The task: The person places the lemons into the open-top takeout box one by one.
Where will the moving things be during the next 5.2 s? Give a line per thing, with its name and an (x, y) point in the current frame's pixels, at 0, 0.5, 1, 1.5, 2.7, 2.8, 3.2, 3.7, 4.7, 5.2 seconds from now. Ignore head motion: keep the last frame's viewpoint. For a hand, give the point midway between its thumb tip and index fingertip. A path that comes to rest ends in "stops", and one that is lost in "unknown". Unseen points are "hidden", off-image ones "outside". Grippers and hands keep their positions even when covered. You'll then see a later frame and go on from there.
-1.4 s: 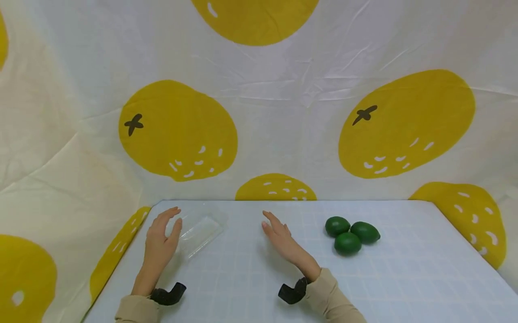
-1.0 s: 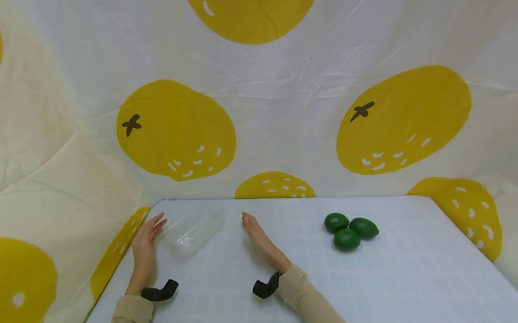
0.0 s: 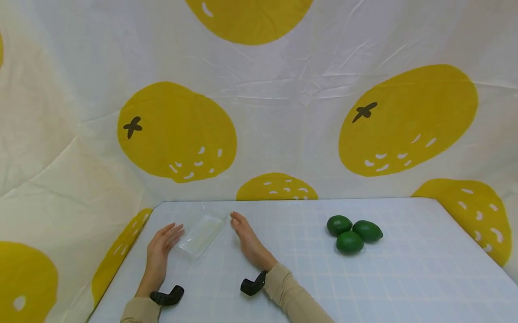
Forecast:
clear plastic takeout box: (200, 231) (201, 231) (201, 234) (206, 236) (229, 239) (231, 239) (238, 240) (245, 242) (269, 244) (281, 245)
left hand: (166, 229) (169, 229) (172, 230) (179, 231) (203, 233) (206, 232) (212, 235) (220, 236) (246, 239) (259, 240)
right hand: (231, 219) (232, 220) (231, 220) (235, 221) (250, 225) (252, 224) (257, 227) (265, 228) (289, 229) (303, 230)

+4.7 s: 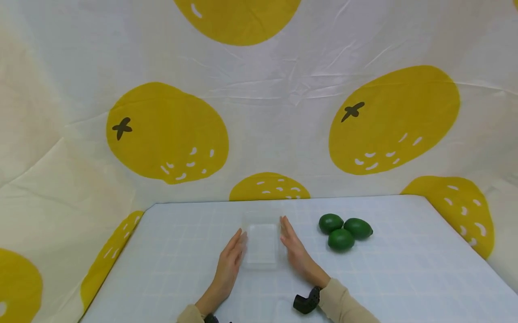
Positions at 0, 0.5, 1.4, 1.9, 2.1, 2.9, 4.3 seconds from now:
clear plastic takeout box: (261, 242) (273, 244) (282, 243) (281, 242) stops
left hand: (239, 239) (252, 240) (259, 240) (258, 240) (257, 239) (255, 235) (263, 244)
right hand: (282, 228) (295, 229) (302, 229) (300, 229) (301, 229) (305, 228) (336, 238)

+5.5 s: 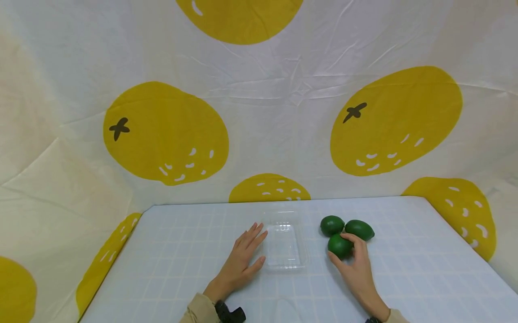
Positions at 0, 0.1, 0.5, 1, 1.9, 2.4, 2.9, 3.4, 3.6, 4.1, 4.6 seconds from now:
green lemon: (340, 246) (339, 246) (335, 246) (334, 248) (325, 243) (319, 229) (296, 222) (285, 221) (281, 223) (275, 227) (274, 228)
right hand: (337, 246) (336, 247) (331, 248) (330, 249) (321, 244) (316, 230) (293, 223) (279, 219) (274, 221) (269, 226) (271, 227)

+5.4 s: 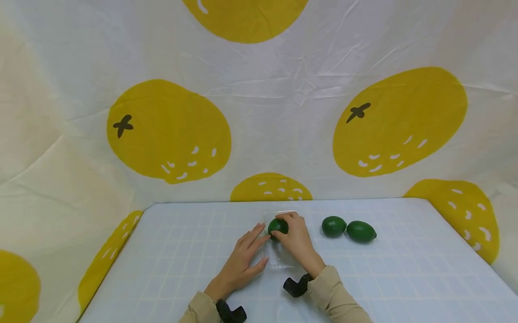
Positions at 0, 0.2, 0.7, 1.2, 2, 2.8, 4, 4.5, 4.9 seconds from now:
right hand: (273, 226) (274, 227) (286, 222) (329, 216) (358, 226) (359, 229) (357, 233) (356, 233) (360, 232)

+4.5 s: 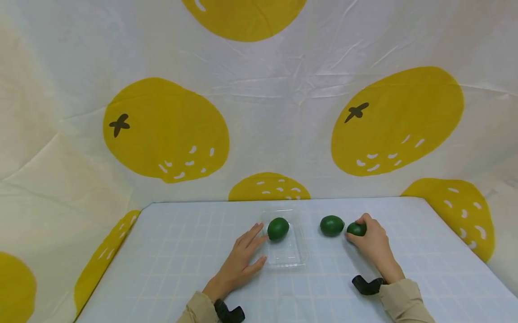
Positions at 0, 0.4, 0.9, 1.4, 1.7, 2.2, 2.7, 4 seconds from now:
green lemon: (358, 231) (361, 231) (351, 221) (316, 217) (299, 223) (282, 233) (279, 243) (281, 248)
right hand: (354, 232) (358, 231) (346, 222) (311, 219) (292, 227) (275, 237) (272, 247) (275, 256)

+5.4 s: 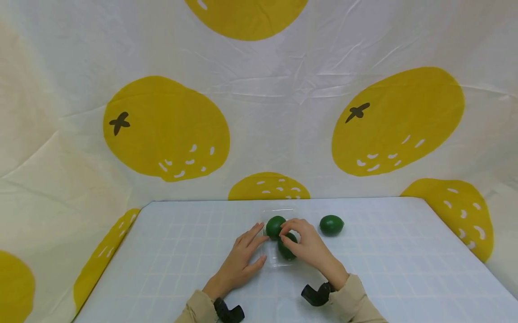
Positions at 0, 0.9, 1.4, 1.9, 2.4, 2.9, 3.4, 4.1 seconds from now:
green lemon: (331, 225) (331, 225) (331, 225) (331, 225) (331, 225) (329, 225) (328, 223) (288, 223)
right hand: (281, 240) (319, 230) (340, 233) (354, 227) (339, 222) (324, 223) (323, 223) (282, 225)

